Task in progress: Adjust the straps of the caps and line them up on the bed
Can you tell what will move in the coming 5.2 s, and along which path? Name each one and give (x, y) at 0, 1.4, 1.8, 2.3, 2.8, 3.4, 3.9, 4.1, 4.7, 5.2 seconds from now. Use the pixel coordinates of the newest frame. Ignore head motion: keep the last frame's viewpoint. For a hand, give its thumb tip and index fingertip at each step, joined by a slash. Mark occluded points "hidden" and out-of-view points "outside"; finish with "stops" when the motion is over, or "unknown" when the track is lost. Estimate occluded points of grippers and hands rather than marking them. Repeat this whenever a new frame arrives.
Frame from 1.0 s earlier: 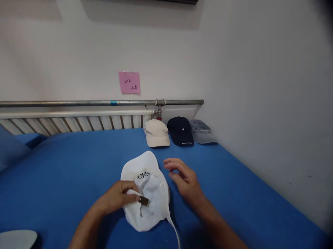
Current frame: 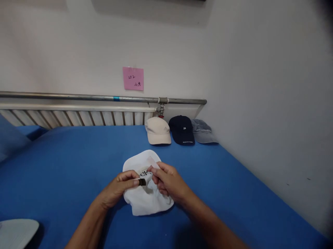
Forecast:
right hand: (150, 169)/(149, 173) (149, 179)/(152, 179) (152, 178)/(154, 178) (153, 183)/(154, 182) (153, 185)/(153, 183) (150, 189)/(151, 188) (151, 187)/(153, 186) (149, 189)/(151, 187) (148, 191)/(149, 188) (148, 192)/(149, 193)

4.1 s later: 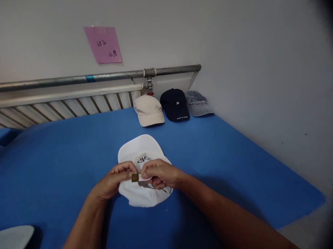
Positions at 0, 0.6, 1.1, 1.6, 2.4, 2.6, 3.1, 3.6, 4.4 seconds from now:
left hand: (136, 173)/(134, 174) (136, 171)/(134, 173) (136, 174)/(133, 175) (135, 174)/(132, 176) (129, 166)/(134, 168) (126, 163)/(134, 168) (138, 177)/(137, 172) (137, 178)/(135, 171) (139, 182)/(136, 183)
right hand: (143, 176)/(146, 174) (141, 179)/(143, 176) (142, 180)/(143, 181) (142, 178)/(143, 181) (145, 171)/(142, 169) (146, 169)/(142, 168) (144, 173)/(141, 171) (142, 172)/(140, 171) (139, 178)/(141, 178)

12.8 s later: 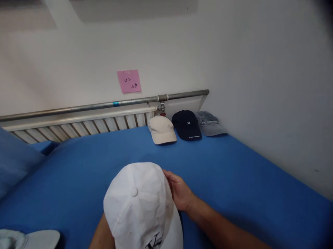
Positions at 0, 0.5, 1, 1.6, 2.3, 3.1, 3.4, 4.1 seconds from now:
white cap with black GK logo: (143, 211) (154, 199) (158, 194) (156, 193) (146, 180) (127, 170) (134, 149) (137, 131)
right hand: (161, 170)/(154, 174) (169, 160)/(165, 161) (173, 157)/(171, 157) (172, 159)/(170, 158) (170, 157)/(163, 161) (153, 181)/(154, 180) (150, 160)/(151, 160) (143, 142)/(146, 142)

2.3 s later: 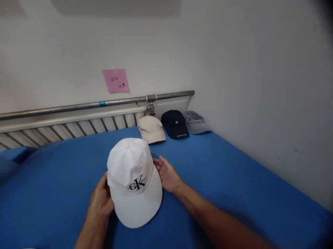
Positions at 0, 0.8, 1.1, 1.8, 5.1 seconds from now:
white cap with black GK logo: (134, 181) (114, 173) (121, 150) (126, 132) (124, 146)
left hand: (112, 174)/(116, 168) (96, 176)/(99, 170) (102, 176)/(111, 171) (108, 175)/(113, 171) outside
right hand: (158, 156)/(152, 160) (142, 181)/(143, 180) (138, 160)/(141, 161) (133, 142)/(136, 143) (153, 198)/(149, 197)

